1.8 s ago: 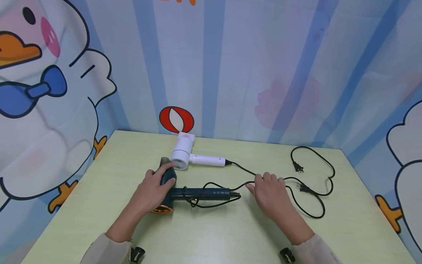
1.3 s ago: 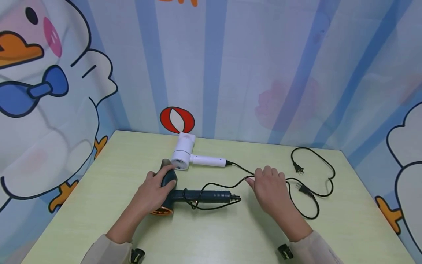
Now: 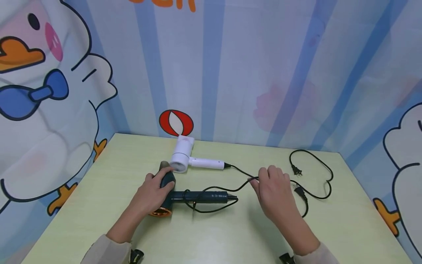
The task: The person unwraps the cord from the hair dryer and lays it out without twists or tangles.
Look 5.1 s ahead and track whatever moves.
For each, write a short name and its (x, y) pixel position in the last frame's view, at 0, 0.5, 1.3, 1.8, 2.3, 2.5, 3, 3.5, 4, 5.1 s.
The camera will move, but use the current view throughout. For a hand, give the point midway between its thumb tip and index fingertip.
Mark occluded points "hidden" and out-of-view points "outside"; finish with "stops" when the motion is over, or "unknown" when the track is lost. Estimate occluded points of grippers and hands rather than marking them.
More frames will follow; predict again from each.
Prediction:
black power cord of the green hair dryer: (252, 178) (253, 184) (250, 197) (247, 203) (245, 212) (245, 213) (244, 211) (245, 209) (245, 203) (248, 193)
right hand: (254, 179) (255, 184) (251, 195) (248, 200) (245, 209) (246, 210) (245, 209) (245, 206) (247, 201) (250, 193)

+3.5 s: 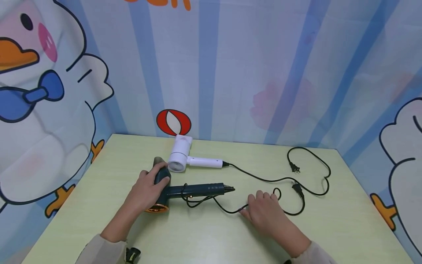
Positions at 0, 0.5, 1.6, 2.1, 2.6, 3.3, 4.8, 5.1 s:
dark green hair dryer: (175, 191) (175, 192) (177, 196) (177, 197) (177, 199) (177, 201) (175, 198) (174, 197)
black power cord of the green hair dryer: (244, 207) (244, 201) (247, 191) (247, 185) (248, 178) (248, 173) (250, 170) (250, 174)
right hand: (244, 204) (246, 199) (248, 191) (249, 185) (248, 180) (248, 175) stops

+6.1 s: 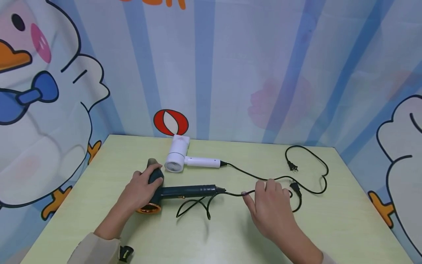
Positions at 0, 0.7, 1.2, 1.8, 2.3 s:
black power cord of the green hair dryer: (248, 193) (245, 206) (248, 221) (251, 239) (253, 238)
right hand: (248, 192) (245, 204) (248, 216) (255, 229) (257, 229)

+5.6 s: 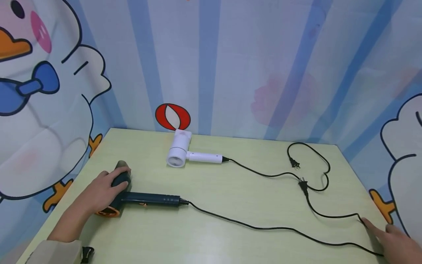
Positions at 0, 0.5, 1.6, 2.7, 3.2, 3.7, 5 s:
black power cord of the green hair dryer: hidden (342, 251) (314, 238) (308, 231) (309, 239) (341, 250) (347, 218)

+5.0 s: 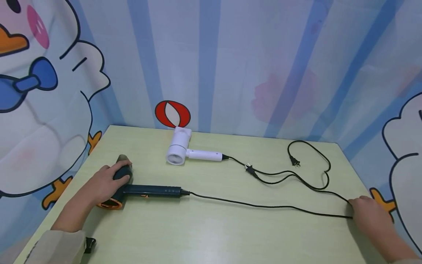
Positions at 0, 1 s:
black power cord of the green hair dryer: (347, 216) (339, 222)
right hand: (342, 201) (327, 198)

